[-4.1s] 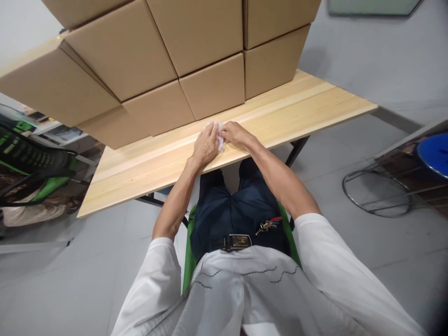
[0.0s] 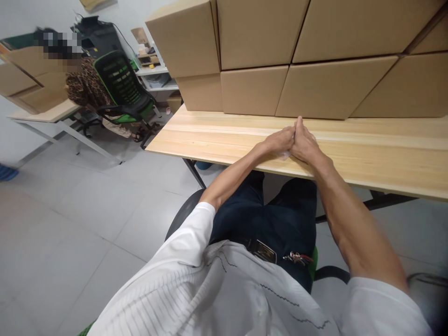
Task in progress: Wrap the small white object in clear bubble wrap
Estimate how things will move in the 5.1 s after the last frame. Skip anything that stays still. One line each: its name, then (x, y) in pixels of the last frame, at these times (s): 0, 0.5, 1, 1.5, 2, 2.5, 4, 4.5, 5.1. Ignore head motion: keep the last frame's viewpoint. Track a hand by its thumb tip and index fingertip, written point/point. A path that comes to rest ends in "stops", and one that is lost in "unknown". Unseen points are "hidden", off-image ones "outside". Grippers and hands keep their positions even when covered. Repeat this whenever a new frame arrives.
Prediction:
white bubble-wrapped bundle: (288, 149) (282, 145) (287, 139) (290, 140) (287, 137) stops
left hand: (290, 139)/(301, 135) (290, 136)/(291, 130) (290, 134)/(291, 124) (299, 132)/(298, 127) (294, 136)/(290, 127) (286, 140)/(289, 132) (290, 139)/(284, 136) stops
right hand: (277, 141)/(296, 113) (268, 148)/(289, 116) (274, 148)/(293, 132) (275, 150)/(293, 138) (277, 154)/(286, 143) (271, 159)/(276, 147) (291, 135)/(283, 124) stops

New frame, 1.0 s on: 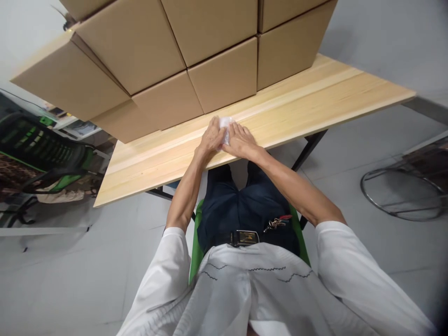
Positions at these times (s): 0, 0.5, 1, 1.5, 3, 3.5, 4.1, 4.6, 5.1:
left hand: (225, 126)/(222, 117) (230, 121)/(229, 117) (229, 126)/(223, 119) (225, 132)/(224, 124) (227, 130)/(222, 129) stops
right hand: (217, 144)/(226, 123) (219, 145)/(228, 128) (222, 148)/(226, 135) (219, 155)/(219, 142) (224, 127)/(215, 121) (225, 127)/(217, 121) (225, 128)/(217, 122) (228, 132)/(217, 122) (229, 131)/(218, 121)

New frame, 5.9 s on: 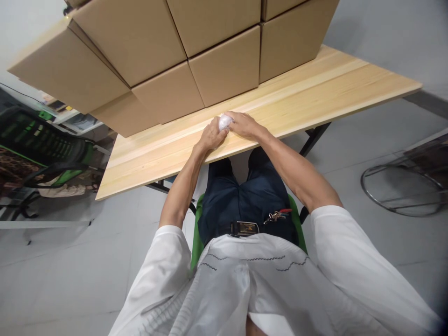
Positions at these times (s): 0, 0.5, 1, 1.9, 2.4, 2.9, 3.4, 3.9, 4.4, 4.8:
white bubble-wrapped bundle: (225, 122) (224, 123) (224, 123) (224, 123) (224, 123) (224, 123) (227, 123) (221, 128) stops
left hand: (228, 130)/(224, 125) (228, 130)/(225, 124) (226, 131)/(224, 127) (225, 131)/(222, 127) (225, 132)/(222, 126) (225, 132)/(222, 126) (227, 131)/(223, 127) (229, 131)/(225, 123) (225, 136)/(220, 128) (224, 141)/(218, 130)
right hand: (228, 126)/(221, 122) (229, 128)/(218, 121) (228, 127)/(224, 123) (229, 125)/(226, 121) (230, 125)/(225, 121) (230, 125)/(225, 122) (223, 114)/(222, 105) (217, 122)/(214, 126) (218, 124)/(216, 129) (217, 120)/(216, 125)

